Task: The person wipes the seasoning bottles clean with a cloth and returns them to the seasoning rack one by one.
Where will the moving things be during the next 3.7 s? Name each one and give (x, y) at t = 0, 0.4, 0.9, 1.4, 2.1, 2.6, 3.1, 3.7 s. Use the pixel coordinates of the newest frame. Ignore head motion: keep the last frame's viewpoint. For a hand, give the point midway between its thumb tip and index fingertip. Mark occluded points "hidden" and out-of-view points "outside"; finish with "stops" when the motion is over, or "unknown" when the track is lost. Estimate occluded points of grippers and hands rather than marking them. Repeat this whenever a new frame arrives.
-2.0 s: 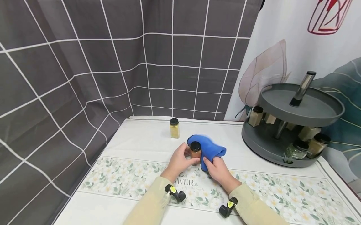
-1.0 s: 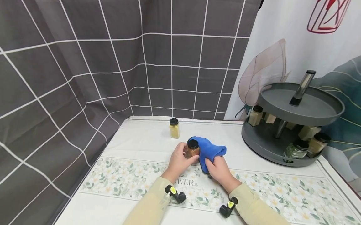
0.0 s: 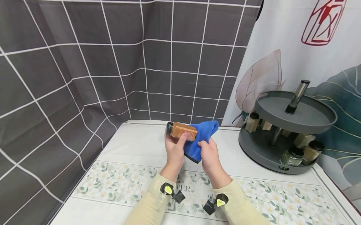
orange spice jar with black lid: (182, 131) (183, 130) (187, 142) (189, 150) (194, 142) (189, 131) (186, 132) (219, 138)
blue cleaning cloth: (202, 137) (201, 138) (201, 126) (194, 130) (203, 130) (219, 134) (212, 146) (204, 162)
left hand: (182, 128) (184, 129) (196, 138) (197, 140) (199, 136) (194, 132) (192, 133) (207, 144)
right hand: (202, 137) (202, 138) (206, 132) (202, 133) (214, 129) (215, 136) unknown

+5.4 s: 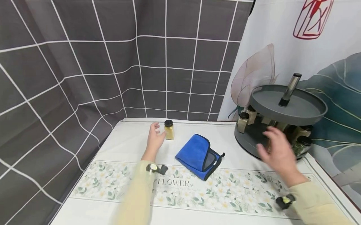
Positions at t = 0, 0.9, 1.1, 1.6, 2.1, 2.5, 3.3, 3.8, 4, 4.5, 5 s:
yellow spice jar with black lid: (169, 130) (179, 147) (188, 154) (188, 154) (188, 154) (189, 155) (189, 153) stops
blue cleaning cloth: (199, 156) (197, 146) (197, 144) (195, 145) (198, 144) stops
left hand: (164, 127) (181, 147) (189, 154) (192, 157) (191, 160) (189, 154) (189, 155) (188, 155) stops

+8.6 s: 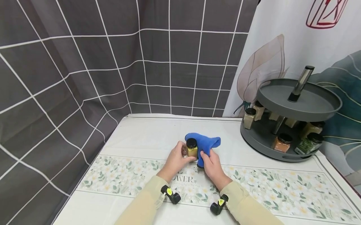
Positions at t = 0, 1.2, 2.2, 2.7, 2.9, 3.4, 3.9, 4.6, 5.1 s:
yellow spice jar with black lid: (192, 149) (188, 147) (178, 126) (180, 126) (183, 129) (184, 143) (183, 140) (182, 130) (182, 125)
blue cleaning cloth: (204, 144) (202, 143) (201, 130) (197, 138) (208, 123) (196, 129) (190, 129) (192, 141) (200, 137)
left hand: (194, 153) (192, 151) (180, 125) (183, 126) (186, 128) (190, 140) (190, 141) (185, 132) (185, 127)
right hand: (203, 149) (202, 156) (203, 134) (203, 135) (209, 128) (203, 132) (198, 133) (204, 134) (199, 140)

